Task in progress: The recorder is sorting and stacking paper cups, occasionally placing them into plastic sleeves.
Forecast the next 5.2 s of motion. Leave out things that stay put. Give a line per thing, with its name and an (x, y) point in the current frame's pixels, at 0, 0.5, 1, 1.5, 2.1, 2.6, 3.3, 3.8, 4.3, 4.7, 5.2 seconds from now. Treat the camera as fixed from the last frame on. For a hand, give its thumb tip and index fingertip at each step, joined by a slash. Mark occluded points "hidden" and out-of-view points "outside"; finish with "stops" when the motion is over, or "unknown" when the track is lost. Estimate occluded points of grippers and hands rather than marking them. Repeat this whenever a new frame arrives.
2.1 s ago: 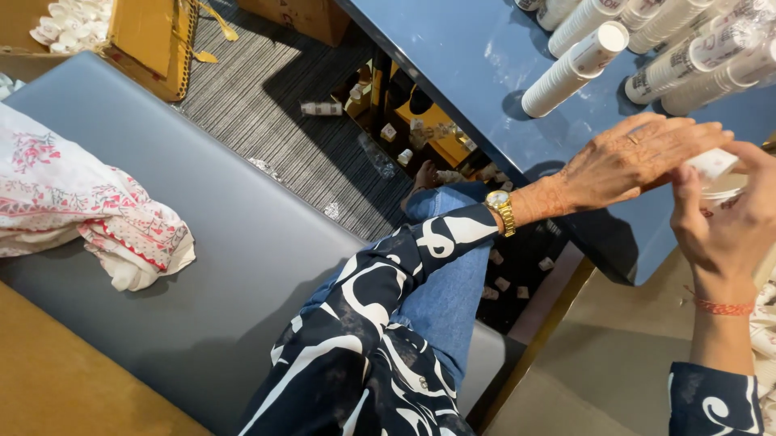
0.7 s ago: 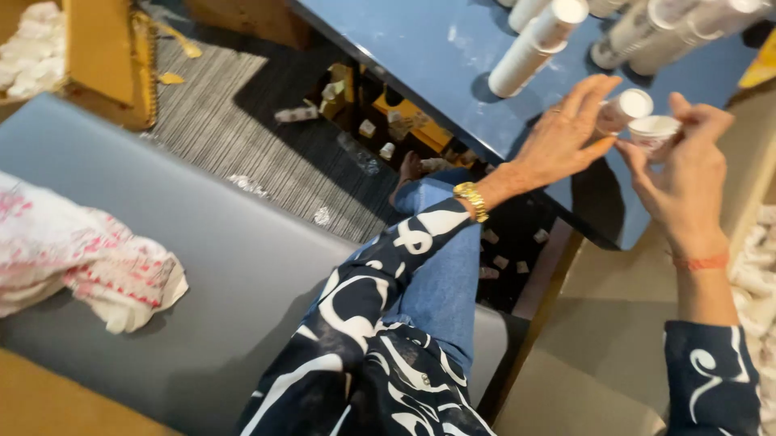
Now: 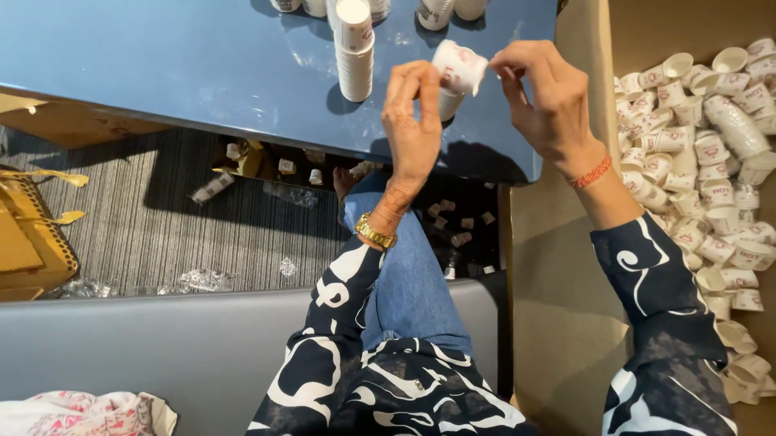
short stack of paper cups: (449, 104) (449, 104) (449, 104) (449, 104) (480, 96) (506, 87) (528, 94) (549, 85) (513, 75) stops
white paper cup with red print: (450, 61) (441, 61) (428, 37) (464, 44) (476, 76) (474, 72) (460, 91) (480, 84) hidden hidden hidden
white paper cup with red print: (468, 70) (486, 54) (490, 54) (476, 69) hidden hidden hidden hidden hidden hidden hidden
white paper cup with red print: hidden hidden hidden hidden hidden hidden hidden (659, 28) (437, 100) (434, 105) (474, 75)
left hand: (442, 78)/(444, 71) (440, 77)/(437, 76) (424, 64)/(406, 50) (471, 69)/(451, 25) (484, 101)/(473, 60) (483, 99)/(470, 68) (490, 126)/(458, 84) (495, 120)/(468, 65) (468, 103)/(440, 69) (460, 107)/(445, 78) (468, 117)/(448, 83)
right hand: (498, 78)/(509, 53) (495, 73)/(517, 59) (499, 71)/(510, 53) (475, 91)/(488, 56) (522, 98)/(532, 37) (652, 67)/(657, 67) (618, 134)/(630, 113) (672, 22)/(667, 19) (440, 128)/(450, 67) (436, 131)/(443, 75) (454, 96)/(487, 48)

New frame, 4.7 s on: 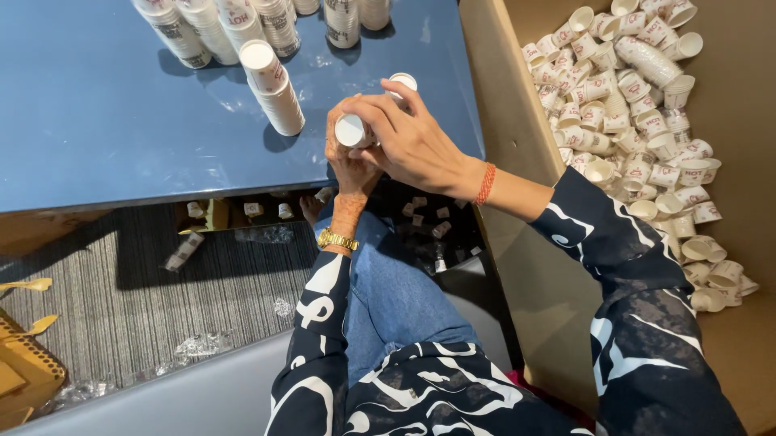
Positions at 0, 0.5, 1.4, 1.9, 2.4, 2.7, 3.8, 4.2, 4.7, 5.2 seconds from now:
short stack of paper cups: (400, 88) (400, 88) (400, 88) (400, 88) (400, 88) (400, 88) (401, 104) (401, 103) (383, 102) (391, 109)
white paper cup with red print: (354, 131) (377, 98) (361, 115) (404, 83) hidden hidden hidden hidden hidden hidden
white paper cup with red print: hidden (364, 135) (351, 134) (349, 117) (356, 120) (395, 66) (379, 94) (364, 94) (342, 85) (368, 92)
clear printed plastic sleeve: hidden hidden hidden hidden hidden hidden hidden hidden (604, 199) (635, 90)
left hand: (381, 124)/(358, 102) (390, 132)/(362, 106) (379, 127)/(345, 100) (373, 117)/(341, 101) (382, 124)/(341, 100) (378, 120)/(340, 98) (405, 118)/(370, 98) (403, 119)/(361, 104) (382, 131)/(329, 93) (397, 119)/(346, 93)
right hand: (363, 154)/(349, 105) (366, 121)/(381, 71) (366, 129)/(366, 80) (399, 92)/(408, 56) (368, 137)/(365, 91) (412, 85)/(420, 49) (481, 61)/(467, 16) (664, 121)/(666, 110) (620, 193)/(644, 190) (659, 76)/(712, 52)

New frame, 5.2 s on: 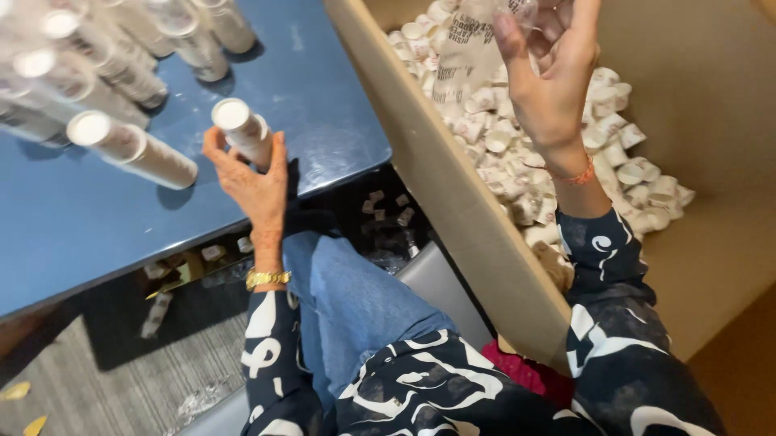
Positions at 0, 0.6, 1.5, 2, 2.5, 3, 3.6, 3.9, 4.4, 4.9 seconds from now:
short stack of paper cups: (247, 136) (210, 154) (210, 154) (210, 154) (210, 154) (210, 154) (210, 154) (210, 154) (214, 144) (209, 157)
clear printed plastic sleeve: (475, 48) (300, 207) (271, 195) (312, 245) (249, 133) (189, 126) (179, 89) (193, 91) (229, 107) (240, 126)
left hand: (281, 136)/(217, 125) (285, 232)/(337, 225) (260, 236)/(267, 232) (241, 233)/(244, 234) (223, 230)/(225, 220) (214, 188)/(227, 183) (197, 127)/(198, 109) (208, 144)/(209, 128) (227, 156)/(227, 142) (221, 163)/(187, 148)
right hand: (490, 29)/outside (296, 177)/(273, 153) (278, 232)/(267, 219) (279, 226)/(279, 220) (270, 218)/(260, 210) (267, 161)/(260, 153) (232, 103)/(220, 103) (240, 120)/(232, 115) (266, 137)/(256, 127) (265, 168)/(244, 116)

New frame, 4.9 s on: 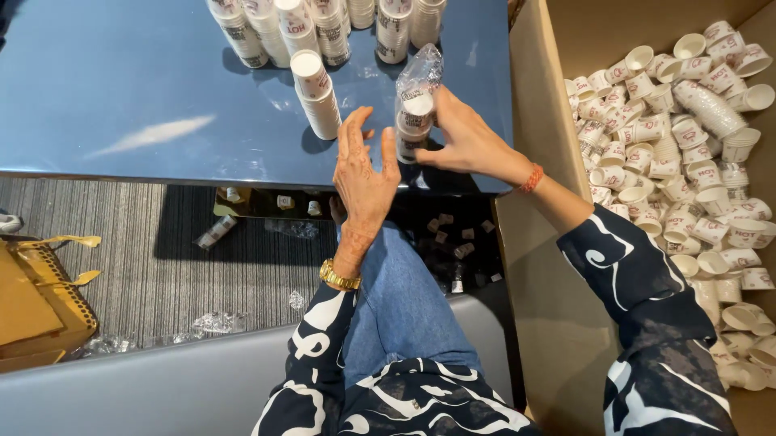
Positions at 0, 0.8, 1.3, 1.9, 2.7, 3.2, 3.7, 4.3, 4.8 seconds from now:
short stack of paper cups: (415, 125) (406, 112) (416, 119) (404, 167) (382, 163) (392, 164) (384, 159) (401, 38) (364, 80)
clear printed plastic sleeve: (417, 107) (408, 109) (415, 115) (411, 167) (384, 163) (393, 162) (385, 156) (402, 38) (364, 80)
left hand: (390, 131)/(370, 106) (414, 133)/(385, 100) (423, 169)/(399, 138) (449, 223)/(445, 218) (387, 183)/(383, 163) (403, 187)/(398, 171) (378, 192)/(374, 181) (345, 156)/(295, 132) (350, 147)/(296, 119)
right hand: (417, 150)/(425, 99) (408, 161)/(410, 116) (439, 163)/(454, 92) (439, 166)/(433, 119) (417, 194)/(389, 153) (403, 183)/(412, 165) (400, 185)/(403, 148) (386, 61)/(427, 6) (377, 105)/(408, 14)

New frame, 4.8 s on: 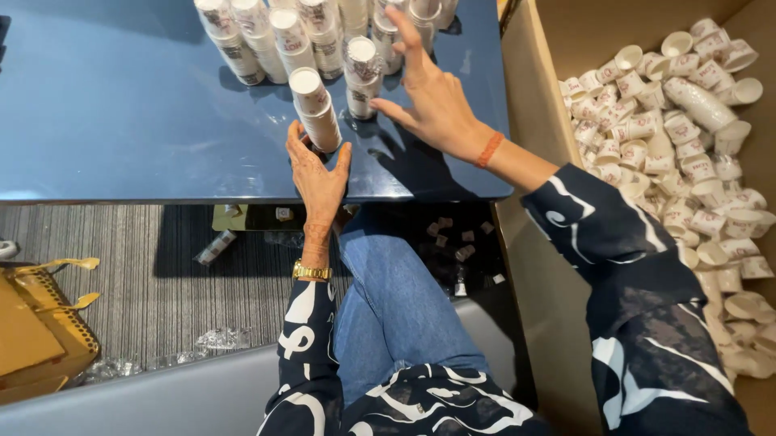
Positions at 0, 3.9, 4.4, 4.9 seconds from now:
right hand: (375, 104)/(403, 15) (731, 259)/(762, 250) unknown

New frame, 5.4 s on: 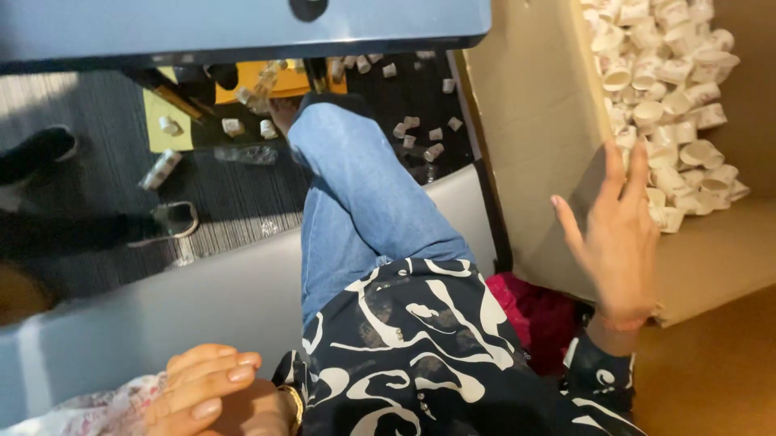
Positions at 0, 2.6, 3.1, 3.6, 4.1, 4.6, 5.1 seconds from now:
right hand: (555, 195)/(615, 141) (673, 199)/(695, 195) (753, 190)/(755, 174) outside outside (743, 209)/(771, 188) (732, 151)/(745, 149)

